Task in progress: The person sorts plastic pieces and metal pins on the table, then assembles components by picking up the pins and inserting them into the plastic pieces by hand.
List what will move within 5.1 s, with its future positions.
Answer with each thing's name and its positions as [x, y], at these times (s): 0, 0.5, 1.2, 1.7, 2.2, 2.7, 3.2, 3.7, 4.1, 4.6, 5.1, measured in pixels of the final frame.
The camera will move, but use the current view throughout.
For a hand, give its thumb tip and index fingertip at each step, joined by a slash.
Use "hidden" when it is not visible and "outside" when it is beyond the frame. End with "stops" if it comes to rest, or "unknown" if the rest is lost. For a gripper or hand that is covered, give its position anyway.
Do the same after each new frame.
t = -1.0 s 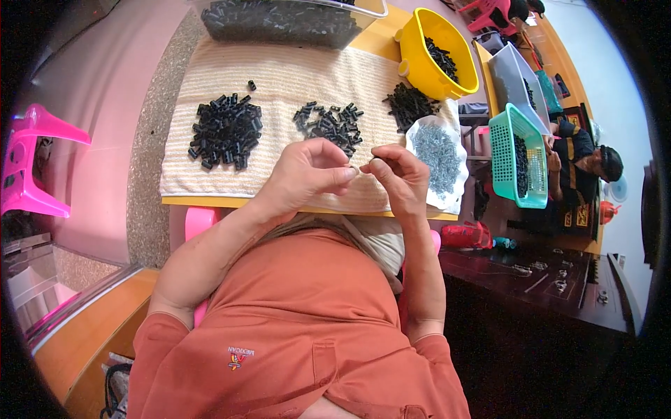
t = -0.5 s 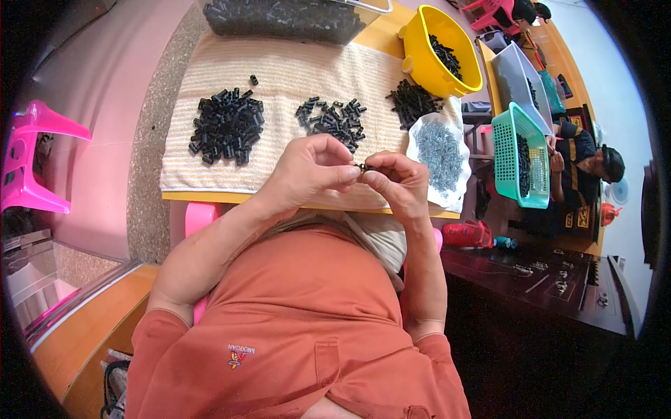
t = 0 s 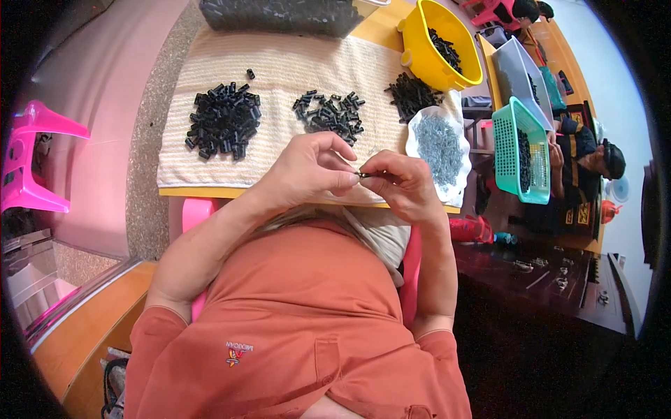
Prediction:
slim black plastic piece: [367, 175] [362, 176] [354, 161] [353, 161] [475, 64] hidden hidden hidden hidden hidden hidden
left hand: [353, 177]/[351, 161] [351, 182]/[351, 161] [351, 167]/[345, 149] [352, 168]/[346, 154] [347, 149]/[343, 143] [334, 134]/[334, 131] [334, 133]/[334, 131] [328, 128]/[327, 125] [328, 128]/[328, 124] [331, 127]/[334, 122] [337, 135]/[341, 133]
right hand: [367, 181]/[366, 172] [360, 187]/[358, 176] [347, 173]/[360, 151] [348, 175]/[357, 162] [464, 68]/[476, 62] [379, 109]/[372, 94] [366, 110]/[362, 93] [350, 105]/[348, 93] [346, 100]/[339, 91] [342, 137]/[346, 116] [344, 150]/[350, 134]

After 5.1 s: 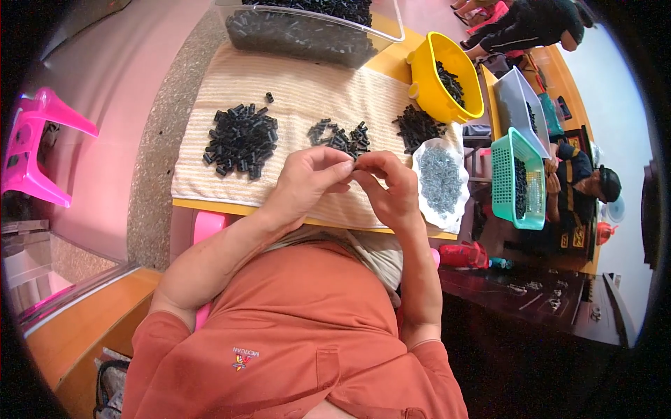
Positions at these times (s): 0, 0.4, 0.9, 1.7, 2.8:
short black plastic sleeve: [354, 164] [355, 165] [346, 141] [285, 141] hidden
left hand: [348, 163]/[351, 161] [348, 165]/[350, 162] [376, 212]/[374, 199] [378, 222]/[375, 211] [339, 152]/[344, 146]
right hand: [353, 177]/[360, 162] [356, 175]/[363, 162] [350, 145]/[349, 138] [297, 148]/[290, 137] [393, 179]/[394, 168]

